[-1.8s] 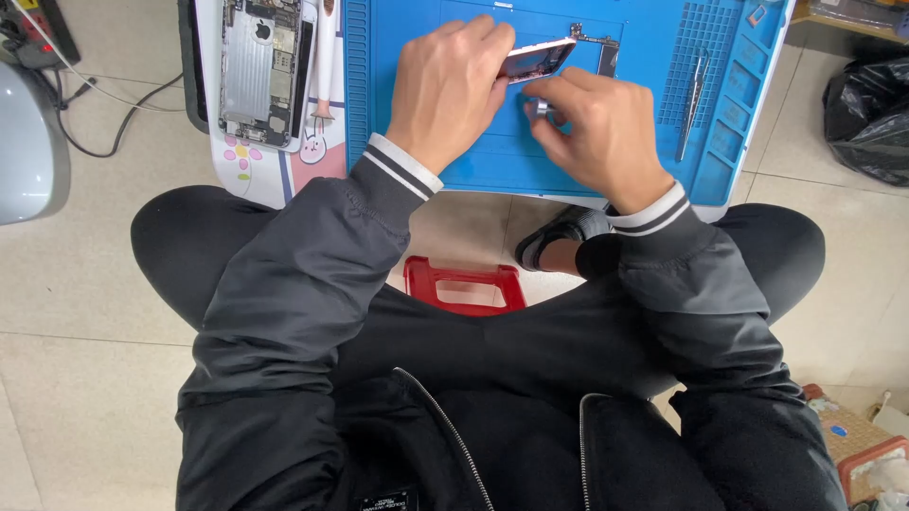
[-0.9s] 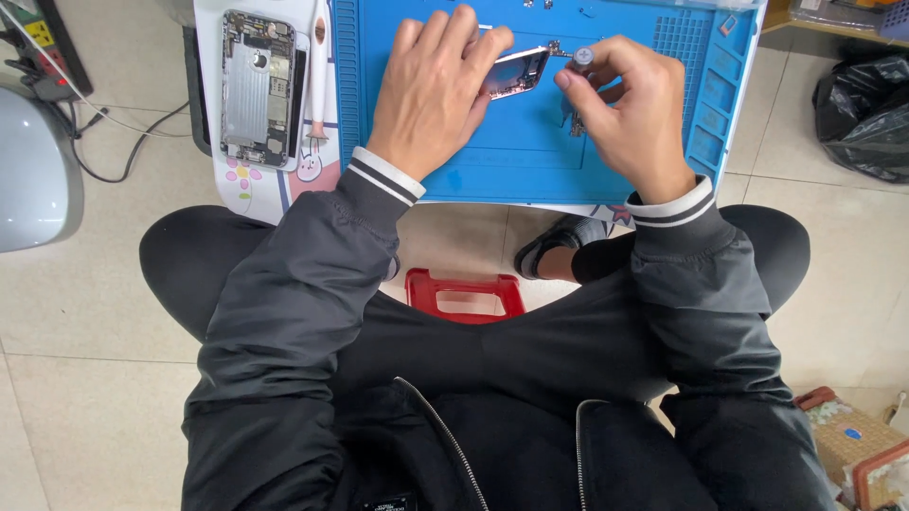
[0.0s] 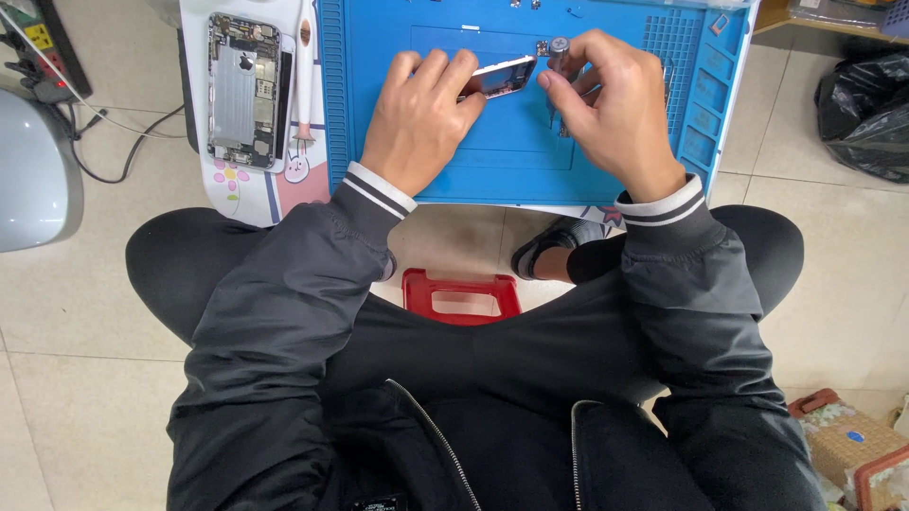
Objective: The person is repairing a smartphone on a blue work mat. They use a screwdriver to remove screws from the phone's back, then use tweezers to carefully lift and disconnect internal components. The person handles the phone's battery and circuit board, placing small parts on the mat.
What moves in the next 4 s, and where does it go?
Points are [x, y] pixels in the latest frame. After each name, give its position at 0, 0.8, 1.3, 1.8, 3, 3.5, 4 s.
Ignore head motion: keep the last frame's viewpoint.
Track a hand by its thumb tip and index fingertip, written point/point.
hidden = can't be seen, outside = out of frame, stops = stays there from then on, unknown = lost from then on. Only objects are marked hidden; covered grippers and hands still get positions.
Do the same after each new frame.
grey precision screwdriver: [557, 65] [556, 66] [553, 69] [552, 69] [563, 81] [558, 72] [534, 62]
left hand: [465, 77]/[461, 106] [467, 79]/[463, 108] [472, 79]/[472, 103] [471, 81]/[469, 104] [484, 92]/[488, 99] [489, 92]/[494, 95] [492, 84]/[481, 96]
right hand: [543, 72]/[565, 81] [540, 74]/[562, 82] [538, 76]/[561, 81] [538, 78]/[562, 83] [563, 77]/[571, 51] [556, 65]/[567, 39] [533, 44]/[535, 23]

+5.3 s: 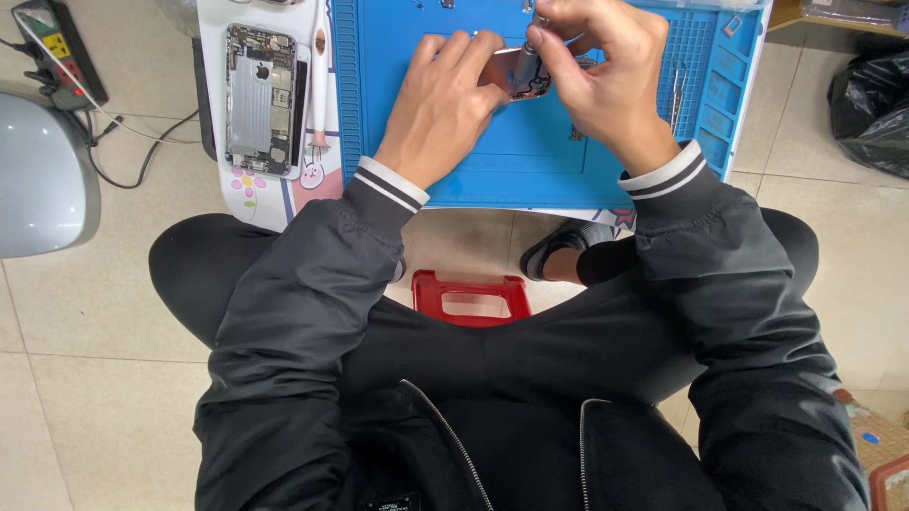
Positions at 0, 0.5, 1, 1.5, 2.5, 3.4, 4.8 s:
right hand: [535, 24]/[544, 13] [534, 28]/[544, 19] [534, 27]/[544, 20] [533, 28]/[543, 21] [534, 26]/[544, 19] [533, 28]/[543, 17] [523, 32]/[524, 19]

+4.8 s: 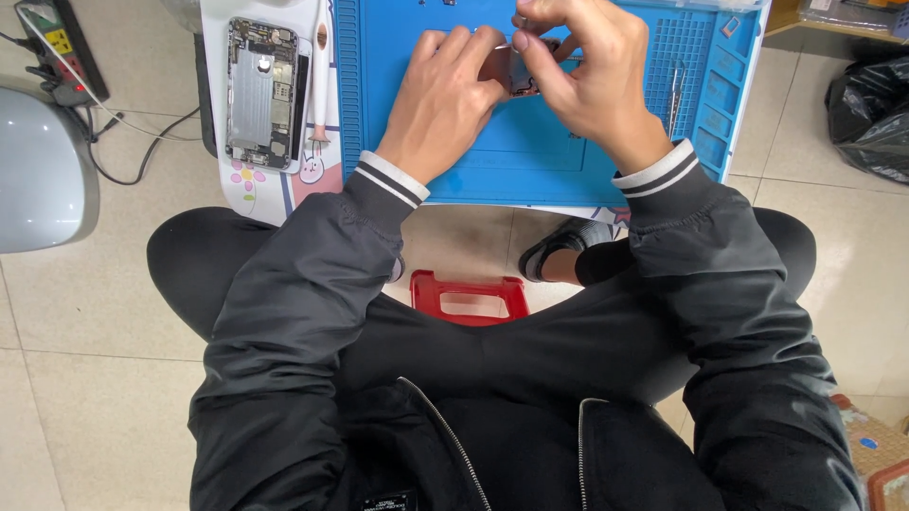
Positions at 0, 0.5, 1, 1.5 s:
left hand: [490, 75]/[482, 105] [497, 76]/[493, 96] stops
right hand: [522, 29]/[524, 16] [512, 26]/[521, 14] [516, 15]/[530, 20] [502, 18]/[528, 32]

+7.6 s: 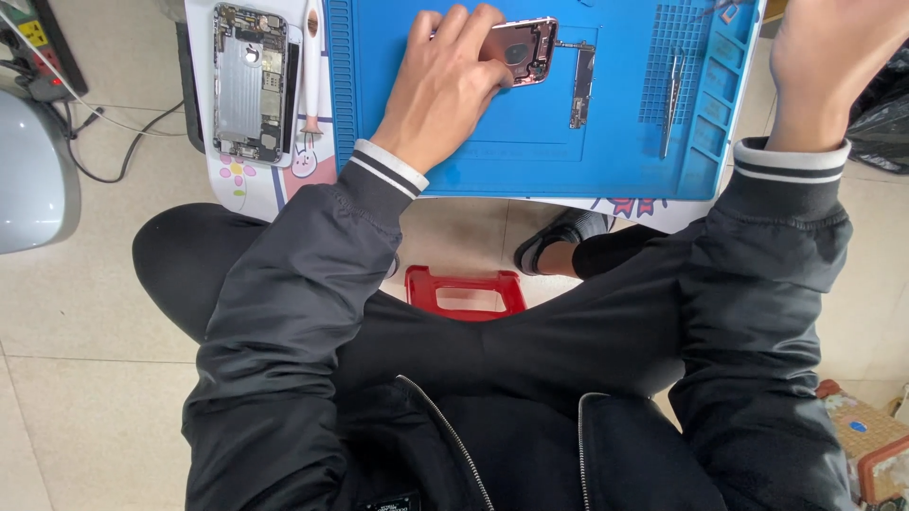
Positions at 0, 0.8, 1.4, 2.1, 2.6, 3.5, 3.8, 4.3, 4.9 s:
rose-gold phone housing: [494, 55] [566, 64] [616, 127] [594, 117] [595, 126] [498, 109] [503, 120] [502, 125] [514, 126]
left hand: [504, 70]/[507, 79] [560, 101]/[570, 26] [607, 177]/[628, 98] [590, 151]/[606, 89] [592, 155]/[595, 110] [501, 119]/[506, 78] [506, 133]/[513, 78] [511, 145]/[501, 79] [516, 157]/[507, 100]
right hand: outside outside outside [622, 150]/[605, 159] [620, 152]/[605, 156] [585, 94]/[585, 61] [572, 121]/[587, 37] stops

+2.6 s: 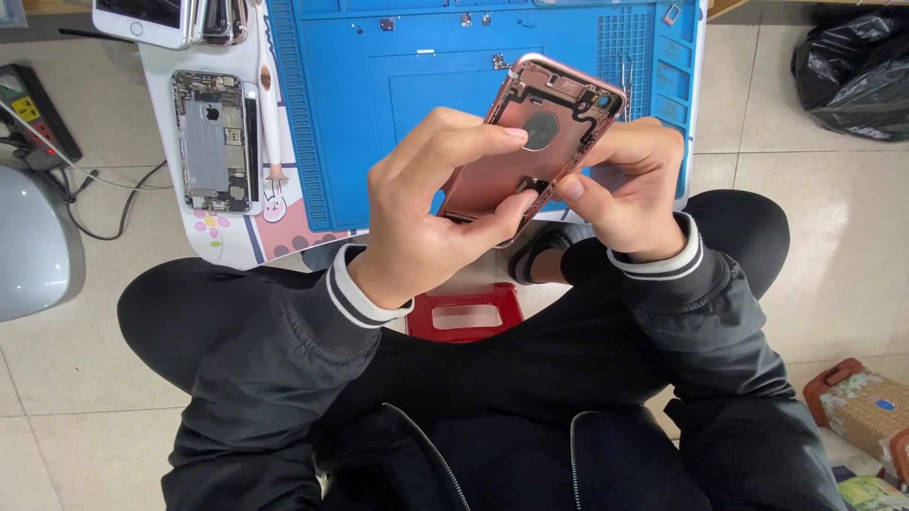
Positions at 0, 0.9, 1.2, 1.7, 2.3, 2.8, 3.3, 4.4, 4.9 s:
rose-gold phone housing: [531, 153] [453, 138] [462, 147] [463, 150] [475, 150] stops
tiny metal phone part: hidden [355, 27] [355, 27] [355, 27] [355, 27] [355, 27] [357, 29] [461, 150] [471, 168]
left hand: [530, 183]/[517, 144] [458, 147]/[456, 109] [466, 159]/[465, 107] [474, 169]/[453, 108] [480, 179]/[463, 127] [367, 64]/[368, 68] [336, 25]/[346, 31] [456, 149]/[455, 149] [465, 174]/[465, 172]
right hand: [560, 175]/[551, 178] [536, 114]/[532, 83] [532, 139]/[534, 58] [533, 140]/[534, 65] [530, 139]/[534, 63] [533, 109]/[544, 37] [612, 35]/[631, 27] [469, 146]/[467, 146] [478, 167]/[469, 174]

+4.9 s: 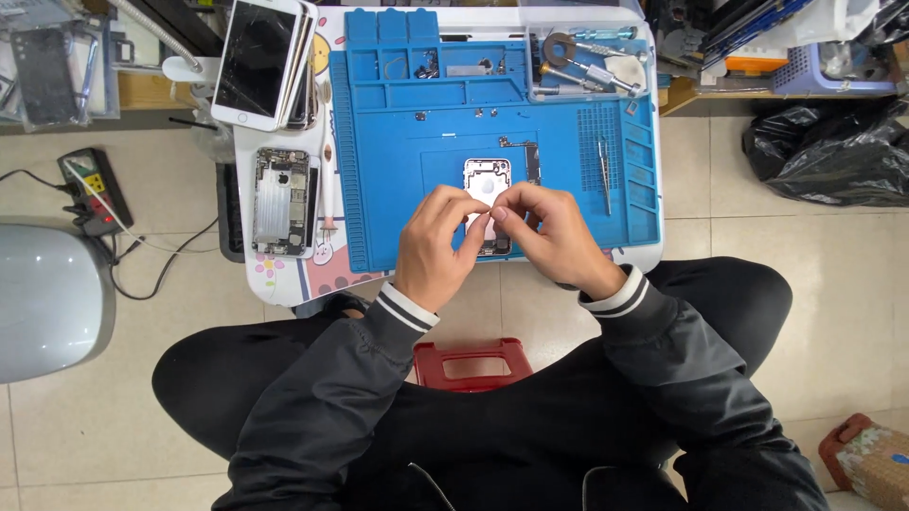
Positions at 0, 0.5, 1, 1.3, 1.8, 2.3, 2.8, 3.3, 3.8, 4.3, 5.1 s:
narrow phone logic board: [533, 163] [533, 163] [533, 163] [533, 163] [533, 163] [533, 163] [533, 163] [533, 163] [531, 167] [535, 168] [503, 192]
metal tweezers: [604, 175] [604, 175] [606, 169] [615, 164] [543, 161] [526, 139] [612, 176] hidden hidden hidden hidden
tiny metal phone part: [490, 210] [506, 205] [476, 204] [475, 199] [459, 164] [449, 152] [434, 162] [416, 154] [398, 152] stops
left hand: [485, 215]/[485, 213] [497, 208]/[501, 207] [470, 207]/[473, 207] [467, 203]/[472, 201] [450, 168]/[455, 164] [442, 155]/[446, 155] [426, 166]/[428, 165] [411, 157]/[413, 156] [419, 178]/[411, 161] [497, 234]/[490, 200] [486, 239]/[486, 230]
right hand: [495, 209]/[488, 216] [519, 189]/[511, 200] [608, 166]/[615, 168] [613, 170]/[621, 171] [544, 165]/[532, 155] [512, 148]/[509, 138] [604, 166]/[609, 160] [538, 175]/[533, 145] [526, 188]/[529, 142] [530, 184]/[537, 140] [502, 186]/[501, 168]

